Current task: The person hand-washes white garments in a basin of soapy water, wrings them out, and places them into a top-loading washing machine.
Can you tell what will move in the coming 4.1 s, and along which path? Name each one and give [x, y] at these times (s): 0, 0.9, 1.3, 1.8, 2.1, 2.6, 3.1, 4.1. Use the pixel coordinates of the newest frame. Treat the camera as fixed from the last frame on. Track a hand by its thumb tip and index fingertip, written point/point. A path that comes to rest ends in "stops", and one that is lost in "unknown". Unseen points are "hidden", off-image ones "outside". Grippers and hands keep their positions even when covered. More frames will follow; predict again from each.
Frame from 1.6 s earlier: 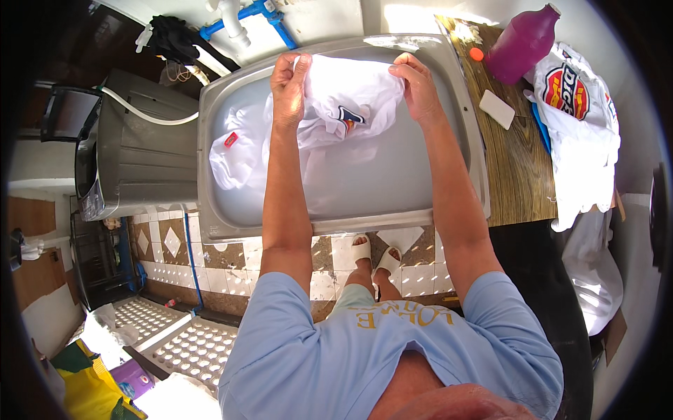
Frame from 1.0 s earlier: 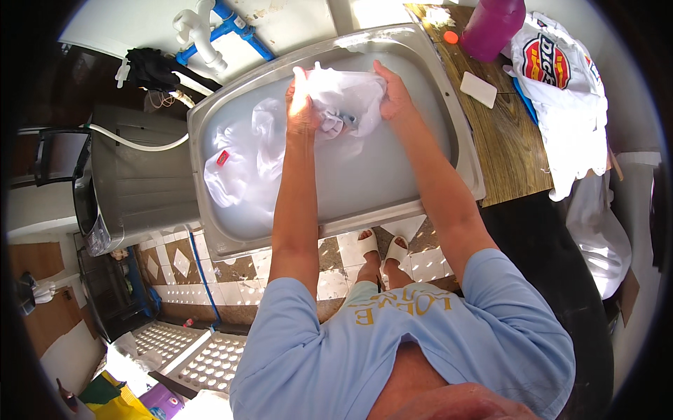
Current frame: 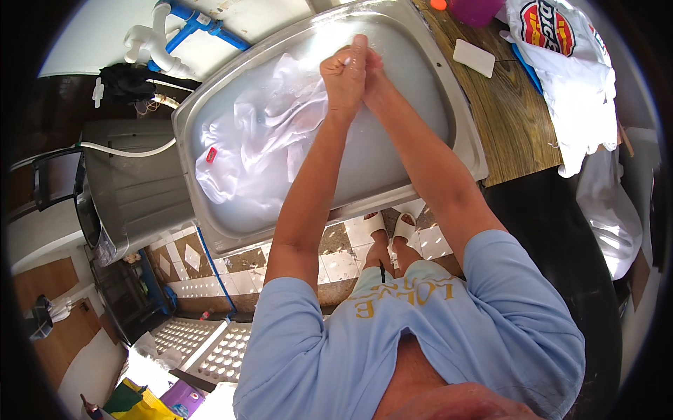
white T-shirt with large colorful logo: [299, 105] [309, 105] [321, 107] [288, 112] [280, 117] [315, 107] [313, 108] [280, 121]
left hand: [353, 41]/[361, 62] [254, 67]/[267, 78] [299, 81]/[292, 85] [337, 51]/[350, 71] [325, 50]/[319, 68] [270, 65]/[279, 87] [270, 78]/[277, 82] [351, 53]/[340, 76]
right hand: [359, 39]/[348, 48] [341, 71]/[346, 68] [347, 73]/[356, 71] [341, 63]/[333, 61] [324, 60]/[316, 67] [337, 40]/[337, 56] [344, 32]/[341, 46] [336, 47]/[321, 61]

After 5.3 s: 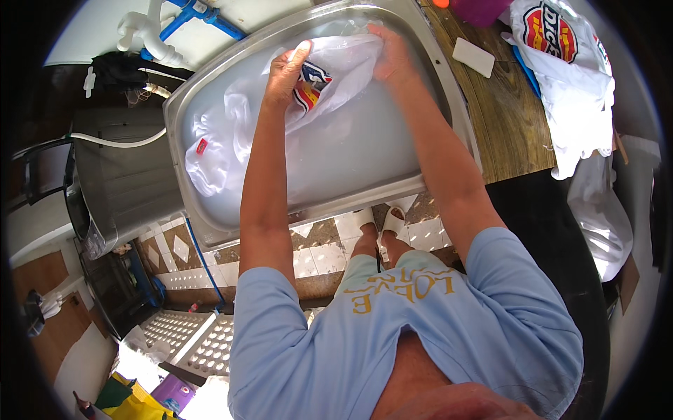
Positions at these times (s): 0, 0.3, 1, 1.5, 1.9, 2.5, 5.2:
white T-shirt with large colorful logo: [326, 79] [308, 101] [316, 85] [326, 79] [300, 97] [318, 90] [353, 82]
left hand: [310, 43]/[316, 57] [402, 55]/[390, 67] [288, 25]/[285, 49] [297, 41]/[308, 52] [381, 46]/[367, 65] [340, 6]/[324, 32] outside
right hand: [364, 25]/[352, 29] [362, 45]/[351, 44] [350, 42]/[351, 41] [370, 24]/[360, 28] [359, 42]/[341, 45] [335, 47]/[336, 41] unknown

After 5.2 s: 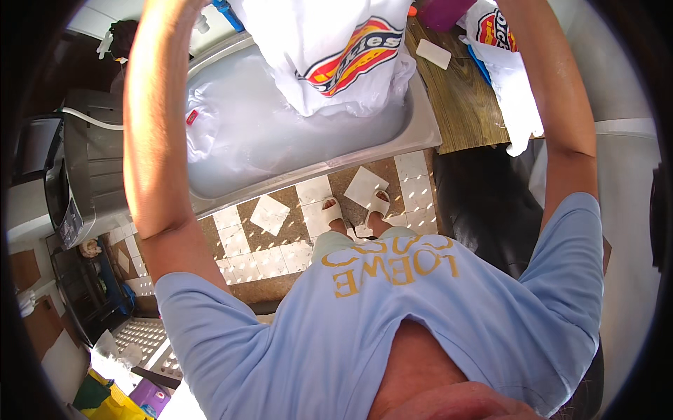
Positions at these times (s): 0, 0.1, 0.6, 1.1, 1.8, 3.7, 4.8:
white T-shirt with large colorful logo: [336, 58] [341, 64] [334, 98] [327, 91] [326, 83] [326, 65] [323, 88]
left hand: outside [307, 16]/[301, 15] [328, 60]/[321, 56] [329, 39]/[324, 42] [323, 75]/[307, 59] [312, 65]/[308, 44] [278, 70]/[266, 71]
right hand: outside outside [336, 59]/[342, 56] [344, 46]/[336, 48] [332, 107]/[356, 80] [339, 69]/[349, 70] [347, 46]/[363, 44]

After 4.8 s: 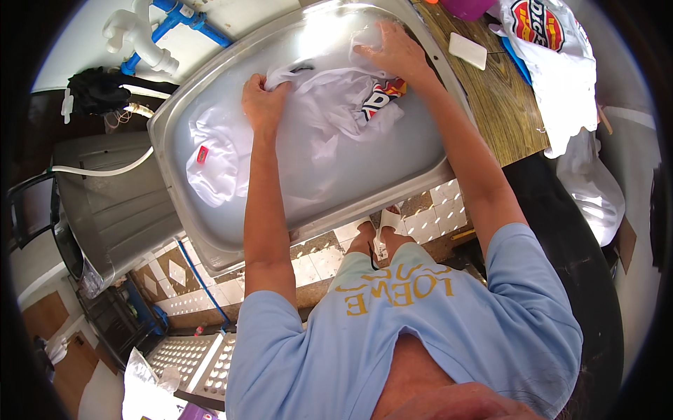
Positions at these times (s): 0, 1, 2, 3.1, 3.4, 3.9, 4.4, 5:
white T-shirt with large colorful logo: [342, 100] [345, 111] [331, 42] [299, 55] [325, 37] [325, 85] [326, 86] [320, 96]
left hand: [284, 85]/[269, 88] [307, 72]/[291, 76] [310, 54]/[288, 42] [349, 109]/[289, 73] [292, 56]/[272, 46] [326, 99]/[279, 74] [292, 87]/[287, 86] [280, 90]/[279, 88]
right hand: [362, 46]/[380, 41] [325, 47]/[321, 33] unknown

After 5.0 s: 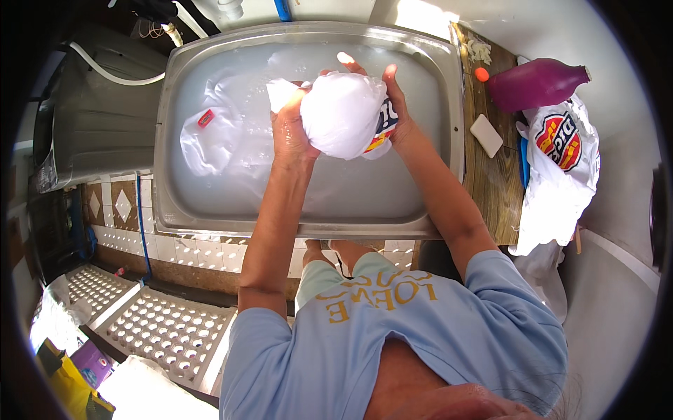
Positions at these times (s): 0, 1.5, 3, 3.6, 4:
white T-shirt with large colorful logo: [343, 113] [346, 126] [89, 285] [73, 263] [42, 275]
left hand: [312, 88]/[312, 86] [413, 173]/[405, 170] [73, 310]/[77, 305] [66, 289]/[73, 284] [69, 280]/[66, 272]
right hand: [397, 66]/[341, 66] [330, 105]/[331, 113] [71, 260]/[69, 257] [51, 245]/[56, 244] [27, 277]/[32, 277]

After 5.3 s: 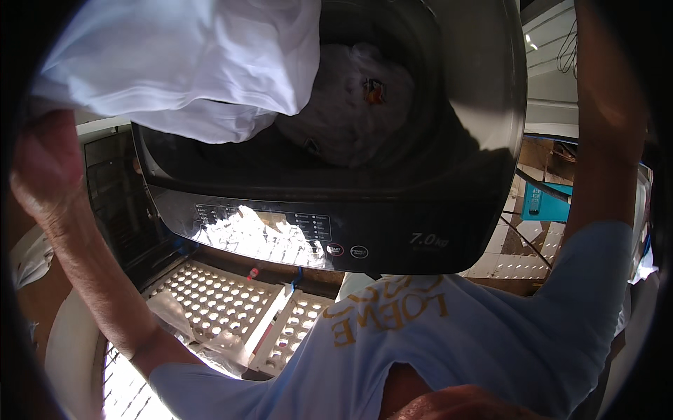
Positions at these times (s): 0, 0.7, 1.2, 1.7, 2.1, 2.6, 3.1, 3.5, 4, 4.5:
white T-shirt with large colorful logo: [195, 63] [345, 188] hidden hidden hidden hidden hidden hidden hidden hidden
right hand: [387, 70]/[351, 46] [513, 299]/[512, 264] [483, 306]/[483, 297] [549, 311]/[550, 302] [547, 317]/[547, 313] [612, 228]/[611, 221] [607, 209]/[603, 205] [608, 192]/[605, 190] [613, 216]/[609, 203] [617, 212]/[614, 202]

